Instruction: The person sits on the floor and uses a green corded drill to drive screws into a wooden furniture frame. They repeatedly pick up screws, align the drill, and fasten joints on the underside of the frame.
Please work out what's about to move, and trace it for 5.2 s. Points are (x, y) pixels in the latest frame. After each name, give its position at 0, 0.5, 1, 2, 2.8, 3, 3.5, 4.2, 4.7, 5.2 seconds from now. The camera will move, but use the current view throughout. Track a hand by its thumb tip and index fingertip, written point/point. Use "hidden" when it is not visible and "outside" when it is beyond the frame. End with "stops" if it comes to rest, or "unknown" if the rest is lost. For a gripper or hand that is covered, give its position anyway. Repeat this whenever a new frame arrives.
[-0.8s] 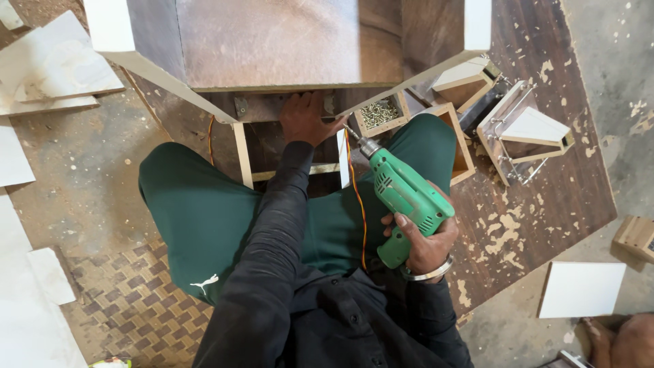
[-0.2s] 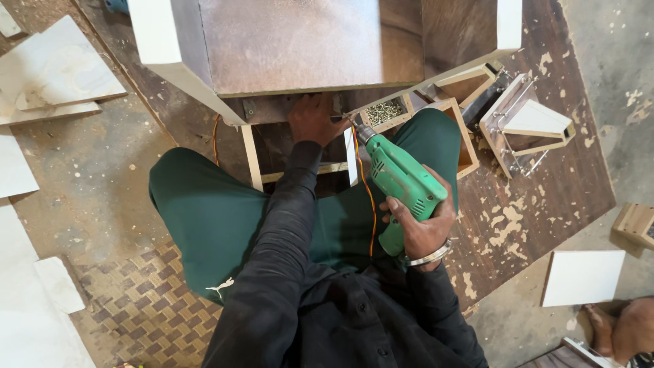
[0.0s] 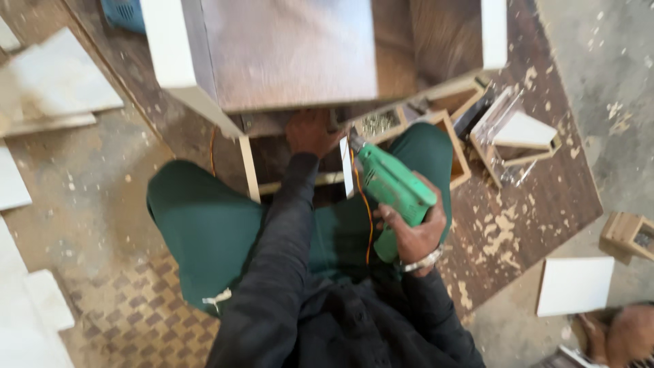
green corded drill: (393, 185) (391, 182) (389, 179) (380, 175) (385, 184) (391, 185) (382, 182) (369, 187) (370, 192) (382, 200)
left hand: (349, 127)/(326, 110) (349, 133)/(326, 106) (348, 130)/(327, 115) (348, 128)/(329, 113) (349, 129)/(328, 109) (350, 121)/(328, 93) (305, 124)/(312, 123) (299, 133)/(308, 133) (298, 134)/(308, 142) (304, 134)/(315, 145)
right hand: (384, 204)/(413, 175) (380, 201)/(410, 173) (378, 199)/(407, 170) (367, 192)/(400, 164) (377, 201)/(405, 173) (382, 202)/(407, 175) (374, 201)/(394, 172) (364, 206)/(381, 174) (366, 213)/(381, 180) (378, 219)/(395, 184)

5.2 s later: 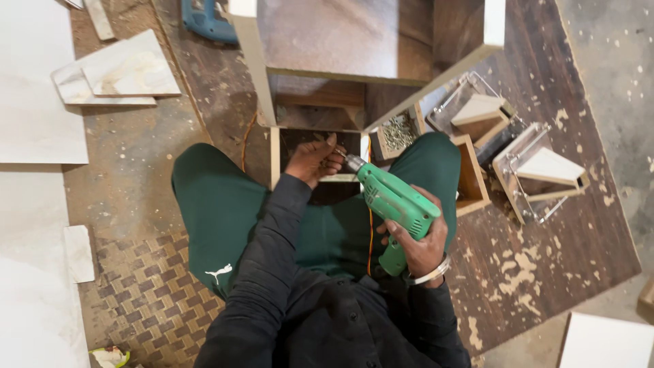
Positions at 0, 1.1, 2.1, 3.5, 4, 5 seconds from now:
green corded drill: (395, 201) (429, 201) (416, 195) (396, 183) (393, 182) (385, 191)
left hand: (332, 138)/(340, 151) (377, 140)/(352, 117) (371, 145)/(356, 121) (372, 142)/(357, 122) (373, 141)/(355, 123) (321, 140)/(330, 138)
right hand: (390, 219)/(410, 188) (435, 225)/(427, 202) (414, 212)/(422, 194) (383, 195)/(412, 175) (381, 196)/(410, 176) (377, 207)/(400, 179)

